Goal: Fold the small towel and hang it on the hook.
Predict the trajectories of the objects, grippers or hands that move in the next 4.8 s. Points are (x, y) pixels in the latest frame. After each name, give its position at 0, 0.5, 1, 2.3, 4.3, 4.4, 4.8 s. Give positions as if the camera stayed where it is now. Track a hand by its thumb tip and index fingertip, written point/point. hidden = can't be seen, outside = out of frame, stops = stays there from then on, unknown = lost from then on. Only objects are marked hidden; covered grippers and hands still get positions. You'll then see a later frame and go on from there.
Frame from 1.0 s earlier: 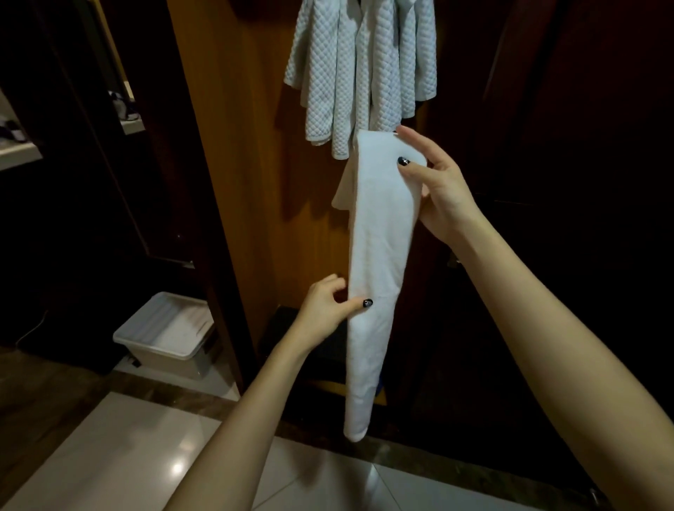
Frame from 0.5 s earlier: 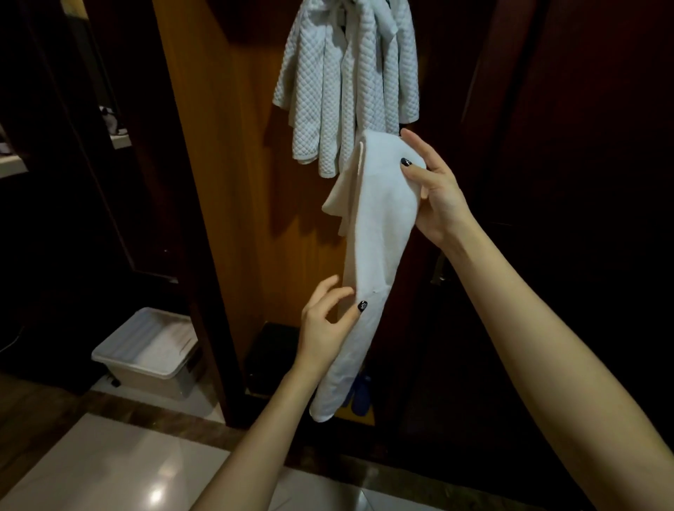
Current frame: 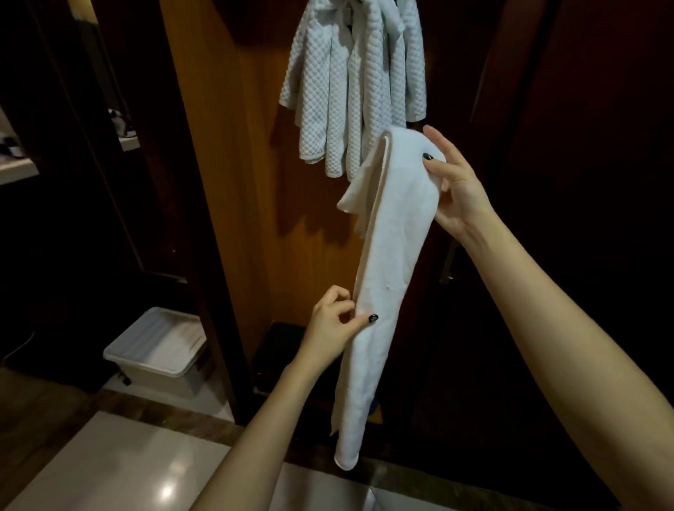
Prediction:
small smooth white towel: (392, 248) (399, 220) (385, 237) (366, 197) outside outside outside
left hand: (372, 314)/(360, 320) (357, 291)/(374, 297) (353, 290)/(353, 281) (313, 258)/(310, 220) unknown
right hand: (417, 163)/(421, 131) (422, 148)/(428, 116) (423, 155)/(427, 124) (433, 126)/(432, 104) (405, 27)/(396, 34) (402, 30)/(393, 40) (398, 91)/(414, 84)

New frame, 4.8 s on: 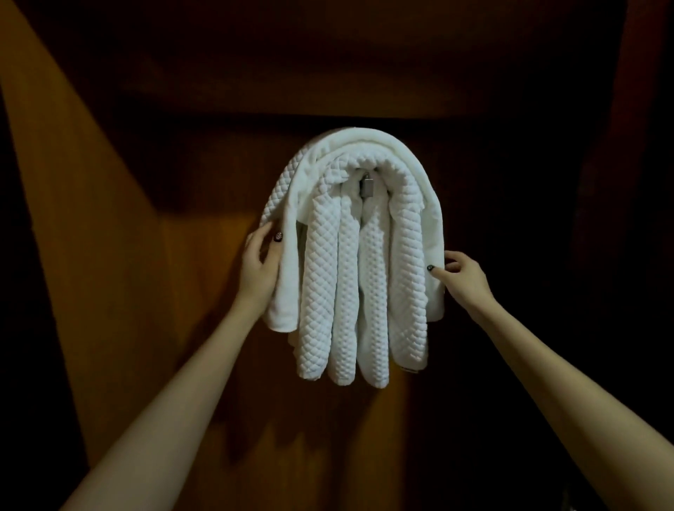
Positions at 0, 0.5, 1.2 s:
left hand: (280, 236)/(277, 226) (273, 264)/(271, 281) (308, 277)/(321, 273)
right hand: (430, 265)/(440, 252) (436, 265)/(442, 267) (435, 277)/(416, 284)

